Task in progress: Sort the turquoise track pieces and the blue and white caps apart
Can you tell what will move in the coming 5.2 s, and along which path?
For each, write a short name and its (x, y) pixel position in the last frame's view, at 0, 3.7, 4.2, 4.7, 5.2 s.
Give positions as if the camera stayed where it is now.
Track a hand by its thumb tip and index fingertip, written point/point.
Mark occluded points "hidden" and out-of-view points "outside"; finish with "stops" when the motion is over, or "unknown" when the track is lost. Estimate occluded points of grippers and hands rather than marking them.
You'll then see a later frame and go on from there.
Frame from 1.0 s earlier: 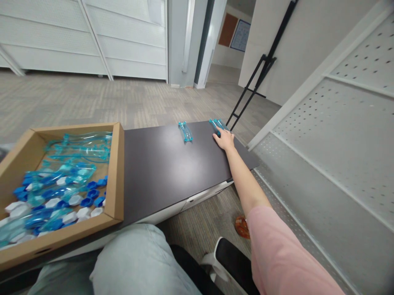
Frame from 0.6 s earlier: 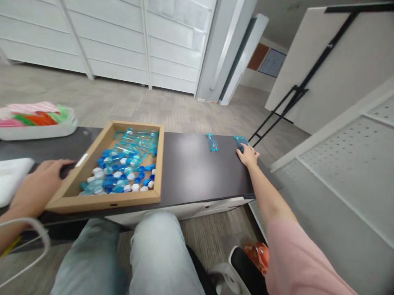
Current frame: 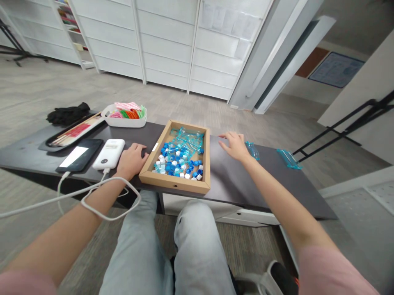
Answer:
right hand: (220, 143)/(217, 138) (276, 163)/(274, 159) (274, 163)/(275, 159) (276, 163)/(277, 160) (227, 144)/(225, 140)

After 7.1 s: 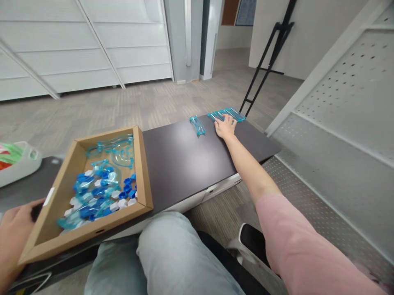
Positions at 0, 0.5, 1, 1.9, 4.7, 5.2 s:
curved turquoise track piece: hidden hidden hidden (113, 157) (261, 144) (265, 141)
right hand: (215, 122)/(214, 120) (217, 123)/(215, 120) (216, 123)/(216, 118) (126, 165)/(128, 162) (258, 146)/(252, 146) (258, 147)/(257, 141)

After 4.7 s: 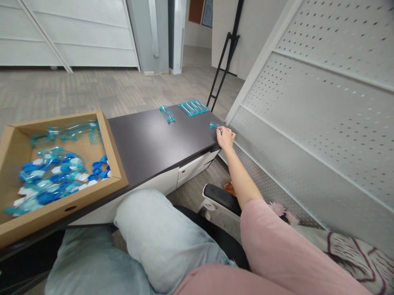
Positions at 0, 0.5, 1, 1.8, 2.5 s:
right hand: (218, 130)/(215, 131) (219, 132)/(218, 127) (216, 130)/(219, 120) (83, 173)/(71, 169) (85, 168)/(84, 161)

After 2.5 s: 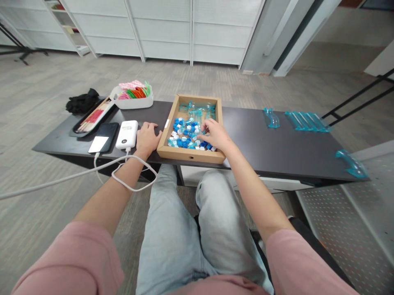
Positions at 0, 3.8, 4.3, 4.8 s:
curved turquoise track piece: (196, 133) (343, 162) stops
right hand: (198, 136)/(200, 131) (325, 167)/(325, 158) (324, 167)/(324, 159) (320, 164)/(320, 154)

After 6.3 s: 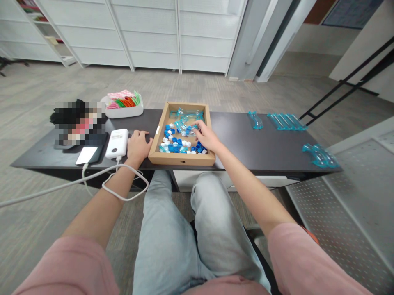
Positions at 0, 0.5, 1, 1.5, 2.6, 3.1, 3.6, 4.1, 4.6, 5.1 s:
curved turquoise track piece: (188, 126) (190, 121) (191, 122) (263, 119) (281, 150) (307, 156) stops
curved turquoise track piece: hidden hidden hidden hidden (174, 149) (174, 149) (174, 149) (174, 149) (174, 149) (173, 133)
right hand: (193, 130)/(189, 126) (195, 123)/(194, 121) (195, 122)/(197, 118) (263, 125)/(268, 114) (278, 154)/(272, 148) (308, 162)/(297, 152) (278, 160)/(274, 150) (207, 145)/(202, 142) (181, 154)/(172, 148) (181, 132)/(180, 134)

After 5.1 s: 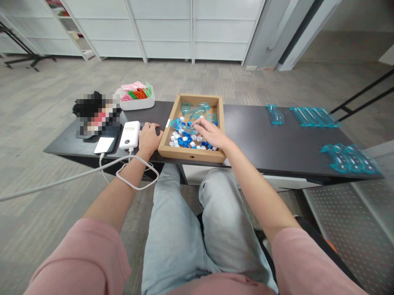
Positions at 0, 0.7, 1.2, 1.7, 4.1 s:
curved turquoise track piece: (183, 126) (236, 101) (278, 136) (267, 141) (324, 156)
right hand: (192, 126)/(191, 128) (248, 105)/(232, 106) (296, 130)/(284, 136) (277, 135)/(276, 134) (302, 163)/(305, 154)

